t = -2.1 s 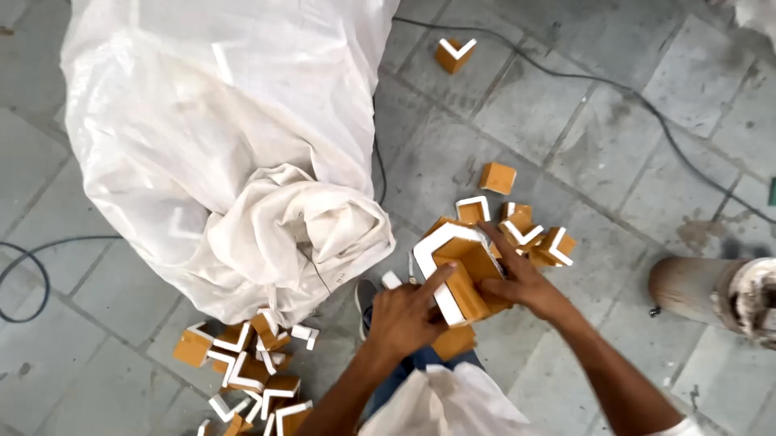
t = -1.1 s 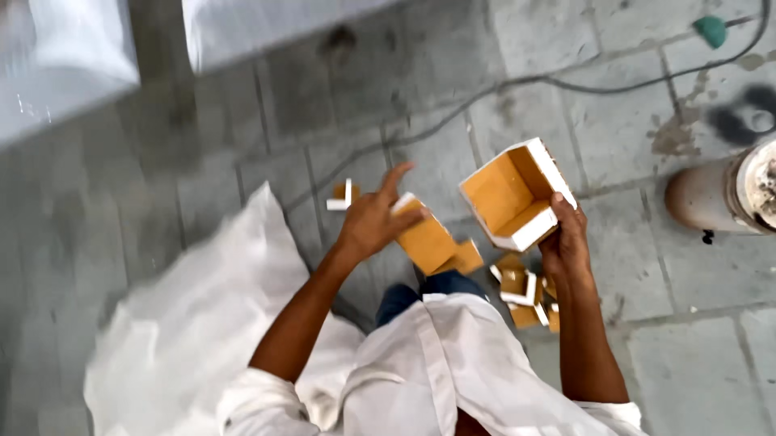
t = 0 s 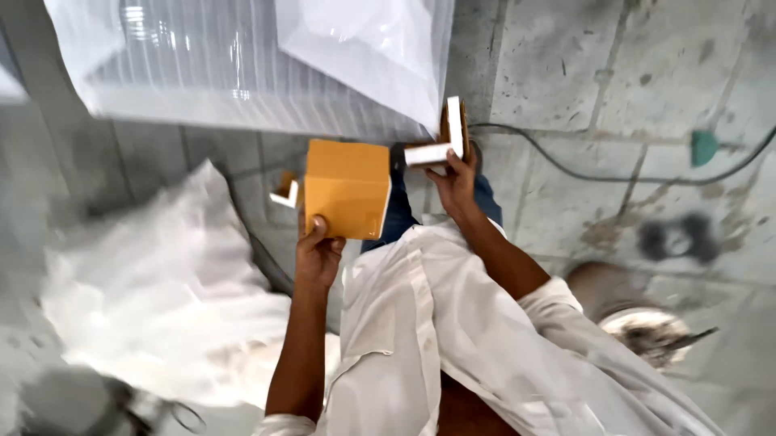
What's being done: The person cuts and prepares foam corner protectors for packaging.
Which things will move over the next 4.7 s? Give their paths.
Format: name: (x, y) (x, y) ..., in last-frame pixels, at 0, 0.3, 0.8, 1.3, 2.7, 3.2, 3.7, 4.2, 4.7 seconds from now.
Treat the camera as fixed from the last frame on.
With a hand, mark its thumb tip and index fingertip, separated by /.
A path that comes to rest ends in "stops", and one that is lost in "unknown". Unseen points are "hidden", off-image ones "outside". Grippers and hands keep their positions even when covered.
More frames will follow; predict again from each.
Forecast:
large brown cardboard and white foam corner protector: (348, 189) (407, 231) (419, 167) (422, 124) (426, 119) (423, 121) stops
large brown cardboard and white foam corner protector: (441, 136) (439, 133) (460, 114) (457, 126) stops
left hand: (316, 216)/(316, 197) (369, 246)/(371, 230) (389, 153)/(381, 124) (439, 87)/(453, 69) (447, 76)/(448, 80) (447, 85)/(446, 79) (448, 91)/(442, 77) (458, 90)/(429, 86) (455, 88)/(429, 84)
right hand: (451, 151)/(459, 136) (433, 153)/(433, 141) (443, 158)/(433, 151) (431, 159)/(434, 141) (433, 162)/(435, 142) (431, 163)/(444, 129) stops

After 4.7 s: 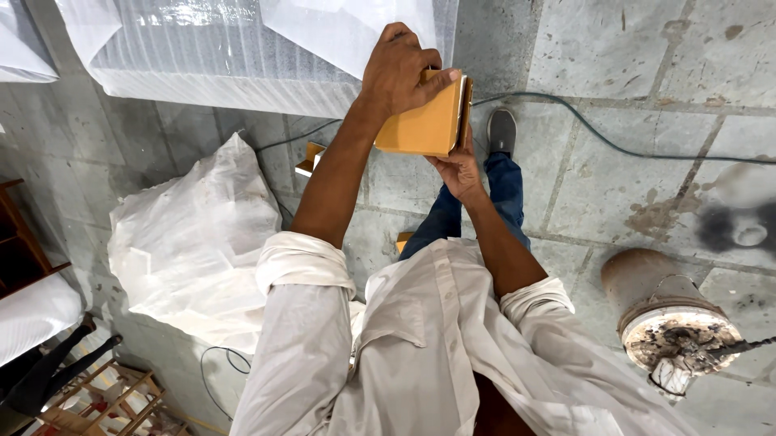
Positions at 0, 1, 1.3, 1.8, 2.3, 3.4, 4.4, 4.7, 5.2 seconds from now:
large brown cardboard and white foam corner protector: (420, 119) (421, 122) (425, 122) (425, 124) (428, 123) (423, 144) (371, 335) (406, 370) (463, 376)
large brown cardboard and white foam corner protector: (467, 116) (459, 116) (460, 115) (455, 118) (456, 118) (453, 110) (384, 212) (346, 255) (329, 334)
left hand: (458, 77)/(432, 69) (458, 81)/(436, 78) (459, 83)/(440, 77) (461, 86)/(441, 79) (460, 83)/(442, 80) (444, 99)/(433, 97) (340, 368)/(350, 338) (398, 410)/(400, 382) (490, 412)/(483, 390)
right hand: (444, 157)/(458, 114) (443, 159)/(457, 109) (443, 159)/(457, 109) (441, 160)/(457, 111) (442, 161)/(464, 106) (446, 147)/(464, 101) (395, 213)/(390, 194) (351, 256)/(349, 236) (321, 337)/(327, 318)

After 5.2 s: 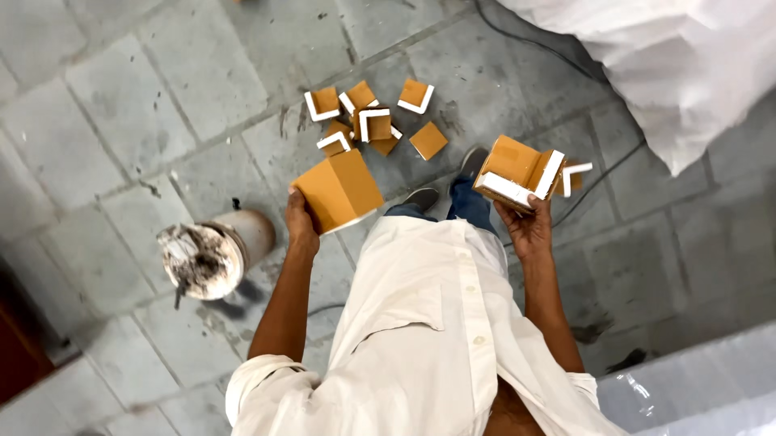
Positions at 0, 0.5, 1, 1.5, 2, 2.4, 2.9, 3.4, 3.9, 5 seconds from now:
large brown cardboard and white foam corner protector: (338, 190) (361, 170) (380, 182) (283, 47) outside outside outside outside outside outside
large brown cardboard and white foam corner protector: (519, 174) (587, 70) outside outside outside outside outside outside outside outside
left hand: (291, 189)/(307, 182) (351, 168)/(314, 178) (379, 184)/(350, 185) (281, 48)/(250, 53) outside outside outside outside outside outside
right hand: (532, 196)/(526, 183) (611, 80)/(594, 76) outside outside outside outside outside outside outside outside

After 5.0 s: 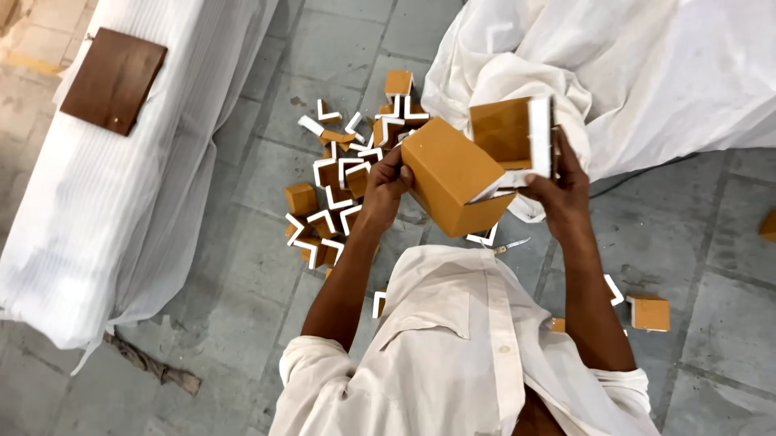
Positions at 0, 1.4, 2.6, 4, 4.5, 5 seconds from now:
large brown cardboard and white foam corner protector: (456, 177) (466, 208) (451, 229) (461, 228) (476, 238) (481, 240)
large brown cardboard and white foam corner protector: (514, 139) (531, 189) (515, 226) (541, 261) (551, 281) (556, 288)
left hand: (411, 164)/(421, 145) (435, 208)/(469, 181) (428, 221)/(457, 202) (438, 221)/(467, 207) (454, 227)/(487, 218) (459, 226)/(492, 219)
right hand: (532, 176)/(561, 128) (534, 225)/(566, 175) (515, 256)/(549, 215) (541, 286)/(577, 266) (550, 306)/(590, 291) (552, 312)/(596, 300)

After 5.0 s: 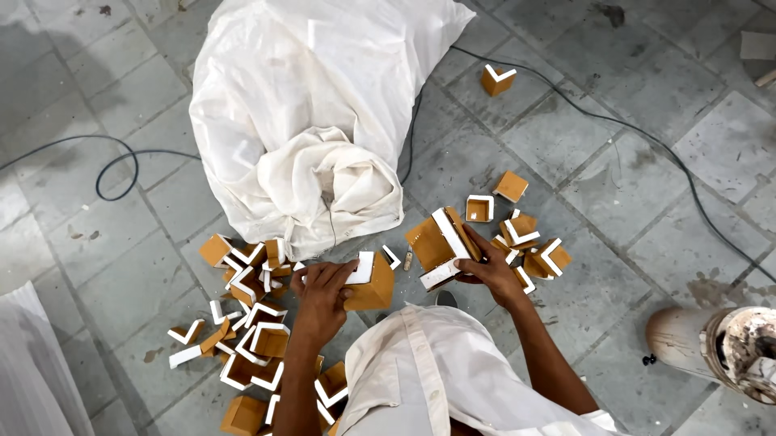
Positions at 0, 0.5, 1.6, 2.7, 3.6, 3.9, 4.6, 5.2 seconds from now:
large brown cardboard and white foam corner protector: (367, 281) (371, 280) (372, 284) (375, 281) (394, 190) (413, 158) (474, 18) outside
large brown cardboard and white foam corner protector: (441, 247) (442, 249) (439, 251) (451, 233) (488, 114) (512, 118) outside outside
left hand: (346, 292)/(356, 263) (349, 291)/(358, 263) (348, 295)/(358, 267) (348, 294)/(358, 266) (360, 218)/(371, 183) (366, 170)/(374, 132) outside outside
right hand: (456, 262)/(465, 226) (457, 265)/(466, 228) (456, 267)/(464, 232) (467, 254)/(478, 223) (511, 130)/(510, 119) (532, 138)/(536, 125) outside outside

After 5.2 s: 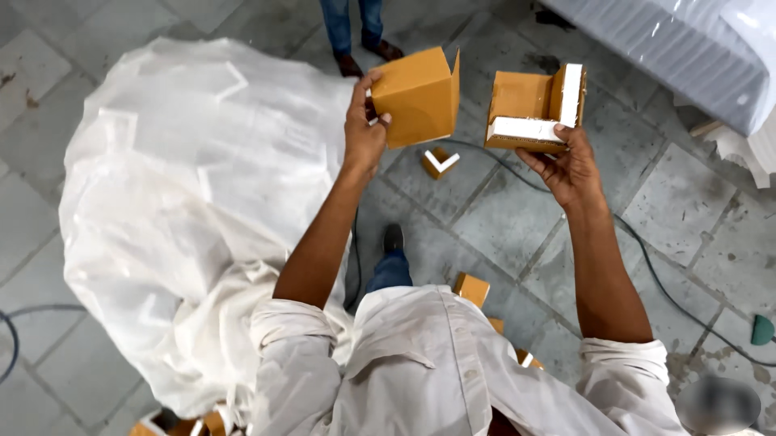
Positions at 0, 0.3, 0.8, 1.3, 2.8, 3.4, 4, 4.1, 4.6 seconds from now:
large brown cardboard and white foam corner protector: (416, 97) (416, 51) (439, 32) hidden outside stops
large brown cardboard and white foam corner protector: (536, 109) (512, 26) outside (553, 5) outside outside outside outside outside
left hand: (389, 118)/(382, 72) (381, 33)/outside outside outside (353, 79)/(345, 75) (420, 106)/(412, 110) (399, 106)/(391, 110) (396, 107)/(389, 110) (401, 93)/(392, 96)
right hand: (559, 126)/(554, 119) (534, 37)/(533, 37) outside/(529, 7) (577, 9)/(565, 19) outside outside outside outside outside

